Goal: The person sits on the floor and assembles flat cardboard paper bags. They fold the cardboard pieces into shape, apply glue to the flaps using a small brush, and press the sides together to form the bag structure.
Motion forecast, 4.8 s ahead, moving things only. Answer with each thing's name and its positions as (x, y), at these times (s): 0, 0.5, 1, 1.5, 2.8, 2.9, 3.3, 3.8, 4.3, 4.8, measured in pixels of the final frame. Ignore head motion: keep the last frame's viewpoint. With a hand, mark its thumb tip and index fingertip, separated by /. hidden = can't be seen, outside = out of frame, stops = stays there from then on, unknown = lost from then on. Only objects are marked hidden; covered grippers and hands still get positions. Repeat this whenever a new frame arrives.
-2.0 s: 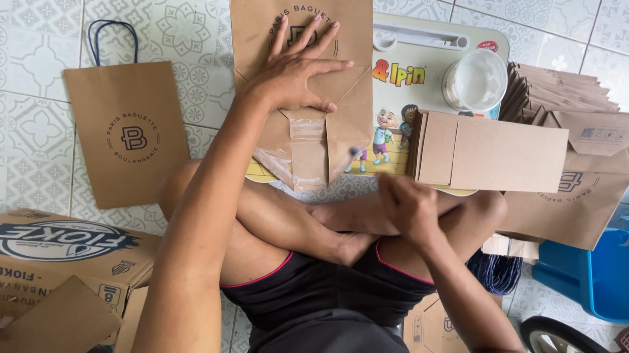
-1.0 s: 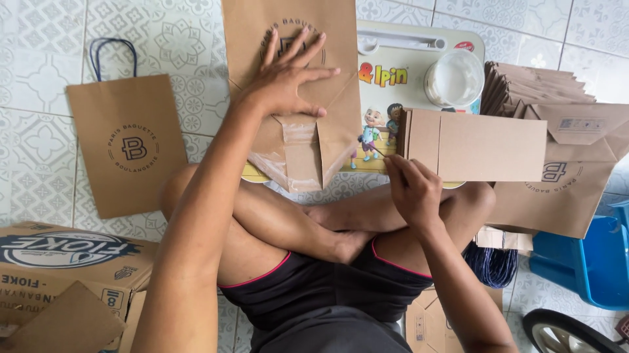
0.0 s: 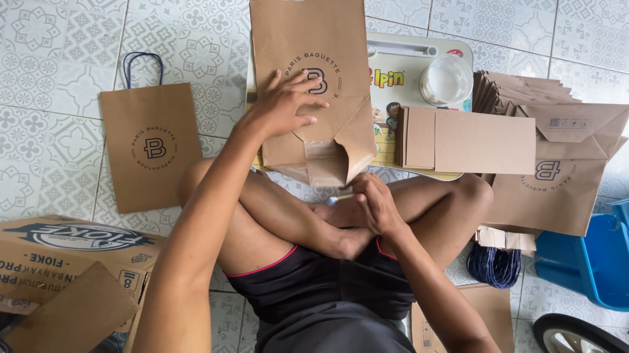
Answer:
brown Paris Baguette paper bag: (313, 83) (313, 86) (313, 82) (311, 72) (309, 72) (309, 77) (308, 70) (309, 68) (308, 70) (309, 74)
small blue-tipped glue brush: (349, 197) (365, 177) (361, 145) (359, 116) (297, 69) (290, 74) (276, 60) (277, 66) (276, 58) (278, 56)
left hand: (315, 120)/(325, 109) (289, 203)/(289, 156) (282, 174)/(288, 157) (293, 136)/(293, 98) (293, 123)/(290, 110) (293, 123)/(288, 112) (292, 123)/(285, 118) (292, 122)/(285, 117) (295, 146)/(294, 120) (271, 178)/(268, 148)
right hand: (357, 197)/(350, 194) (350, 181)/(368, 177) (358, 171)/(371, 160) (341, 133)/(363, 123) (305, 71)/(316, 78) (296, 77)/(310, 83) (287, 63)/(297, 72) (289, 68)/(298, 74) (284, 61)/(297, 69) (285, 59)/(298, 68)

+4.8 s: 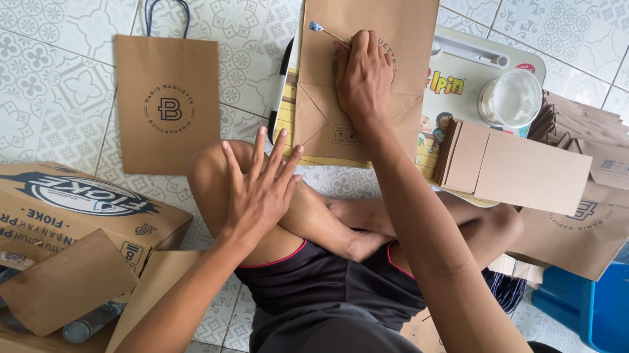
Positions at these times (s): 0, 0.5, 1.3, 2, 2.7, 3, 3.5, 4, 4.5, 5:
brown Paris Baguette paper bag: (364, 64) (363, 59) (361, 59) (369, 56) (360, 60) (356, 58) (353, 68) (377, 117) (370, 119) (389, 136)
small blue-tipped glue brush: (333, 35) (357, 25) (362, 24) (402, 18) (399, 152) (404, 171) (450, 216) (498, 179) (491, 196) (621, 245)
left hand: (301, 176)/(305, 143) (327, 171)/(319, 139) (332, 142)/(334, 112) (298, 165)/(294, 137) (380, 118)/(368, 112) (377, 109)/(362, 95) (374, 138)/(372, 94) (402, 159)/(412, 142) (336, 222)/(343, 221) (324, 190)/(316, 161)
right hand: (340, 42)/(352, 54) (355, 34)/(372, 53) (351, 38)/(377, 52) (401, 35)/(400, 61) (393, 155)/(392, 144) (404, 173)/(402, 163) (445, 218)/(421, 219) (421, 201)/(459, 200) (411, 202)/(449, 214) (547, 236)/(552, 246)

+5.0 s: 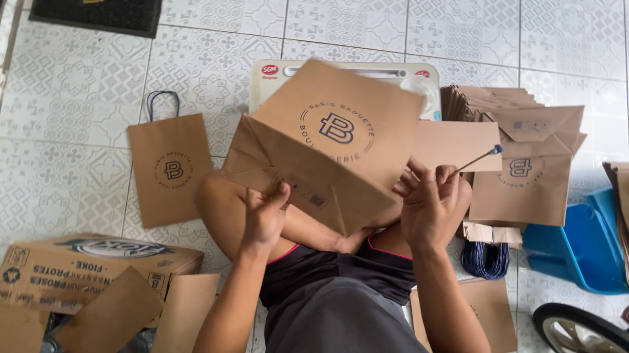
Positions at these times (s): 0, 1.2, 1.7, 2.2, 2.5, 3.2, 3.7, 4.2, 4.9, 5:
brown Paris Baguette paper bag: (329, 142) (549, 178) (541, 178) (525, 171) stops
small blue-tipped glue brush: (474, 162) hidden hidden (526, 277) outside outside outside outside outside outside
brown Paris Baguette paper bag: (470, 319) (470, 319) (470, 319) (470, 319) (470, 319) (477, 328) (468, 329) (463, 327) (519, 332) (529, 313)
left hand: (287, 188)/(278, 170) (586, 152)/outside (561, 147)/(617, 154) (563, 202)/(595, 206) (469, 300)/(472, 294) (445, 323)/(447, 319) (446, 322)/(453, 310) (440, 316)/(457, 308) (469, 309)/(476, 300) (468, 287)/(476, 278)
right hand: (430, 171)/(441, 178) (523, 248)/(530, 265) (509, 225)/(510, 240) (507, 266)/(508, 282) (492, 340)/outside outside outside outside outside outside

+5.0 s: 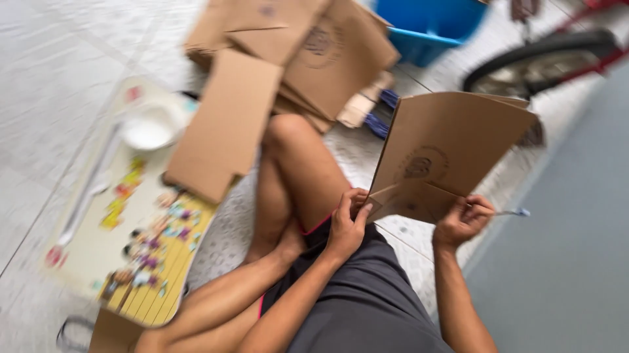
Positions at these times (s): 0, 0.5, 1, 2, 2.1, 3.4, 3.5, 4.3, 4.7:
small blue-tipped glue brush: (501, 213) (226, 153) (126, 105) (156, 113) stops
brown Paris Baguette paper bag: (440, 159) (108, 185) (56, 225) (89, 207) (93, 210) (112, 215) (111, 213) (107, 204) (89, 202)
rectangular cardboard insert: (234, 113) (234, 113) (234, 113) (224, 104) (223, 103) (142, 166) (123, 181) (122, 173) (110, 197)
left hand: (367, 206)/(365, 192) (114, 268)/(94, 266) (94, 276)/(80, 266) (145, 260)/(121, 250) (160, 266)/(120, 243) (165, 260)/(138, 248) (164, 260)/(136, 244) (172, 254)/(159, 221) (121, 257)/(99, 246)
right hand: (465, 197)/(468, 217) (192, 190)/(200, 176) (131, 115)/(165, 127) (240, 121)/(254, 101) (240, 122)/(254, 99) (166, 151)/(155, 142) (141, 169)/(120, 161) (122, 177)/(102, 155) (135, 187)/(116, 181)

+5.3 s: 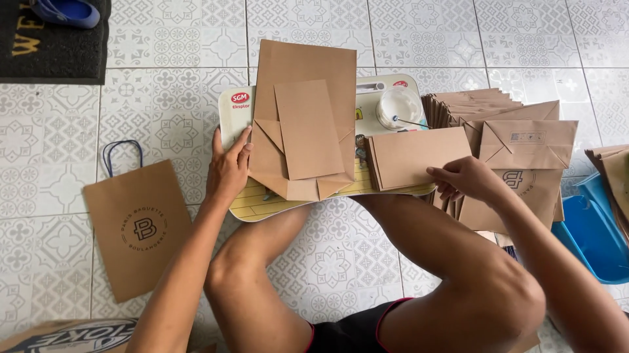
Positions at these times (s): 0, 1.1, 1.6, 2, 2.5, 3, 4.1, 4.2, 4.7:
small blue-tipped glue brush: (410, 123) (453, 105) (454, 215) (441, 227) (442, 245) (442, 236) stops
brown Paris Baguette paper bag: (304, 120) (318, 112) (327, 218) (322, 224) (323, 242) (319, 240) (323, 251) (321, 252) (320, 241)
rectangular cardboard insert: (309, 129) (323, 122) (331, 229) (325, 233) (327, 252) (323, 252) (361, 244) (369, 242) (379, 314)
cartoon-printed lap table: (326, 145) (342, 137) (350, 239) (344, 246) (347, 265) (344, 260) (351, 277) stops
plastic tub of white glue: (399, 108) (430, 92) (435, 200) (426, 215) (429, 235) stops
stack of cardboard inserts: (420, 158) (456, 151) (464, 265) (450, 280) (454, 302) (450, 294) stops
left hand: (249, 143)/(249, 127) (268, 149)/(255, 124) (278, 263)/(268, 241) (273, 261)/(263, 241) (274, 281)/(271, 267) (266, 281)/(279, 277) (312, 316)/(302, 282) (309, 312)/(303, 284) (315, 306)/(303, 270)
right hand: (430, 173)/(437, 187) (472, 165)/(463, 172) (472, 265)/(468, 273) (457, 276)/(451, 281) (459, 293)/(454, 304) (463, 293)/(505, 282) (379, 292)/(381, 299) (408, 284)/(411, 281) (416, 334)/(417, 322)

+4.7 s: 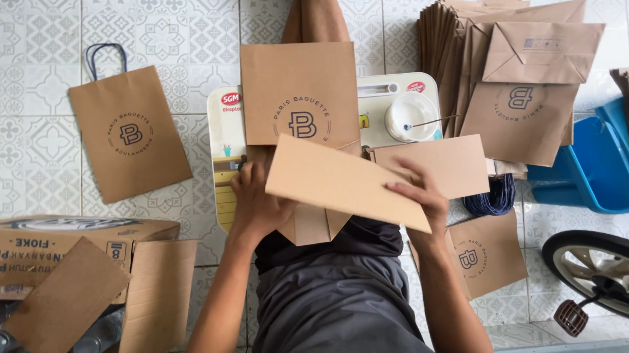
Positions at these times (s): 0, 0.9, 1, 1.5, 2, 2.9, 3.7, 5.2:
brown Paris Baguette paper bag: (302, 135) (300, 137) (305, 139) (306, 143) (308, 144) (301, 143) (315, 146) (301, 145)
rectangular cardboard insert: (349, 182) (365, 201) (360, 194) (353, 185) (317, 187) (291, 195) (310, 187) (307, 178)
left hand: (292, 198)/(282, 162) (276, 182)/(282, 146) (273, 182)/(279, 141) (270, 189)/(269, 149) (290, 191)/(279, 157) (263, 202)/(274, 171) (275, 212)/(299, 173) (302, 193)/(296, 167)
right hand: (383, 198)/(386, 186) (416, 213)/(410, 189) (423, 230)/(410, 183) (391, 203)/(393, 173) (352, 205)/(358, 174) (317, 194)/(325, 196) (379, 185)/(370, 192) (433, 134)/(439, 121)

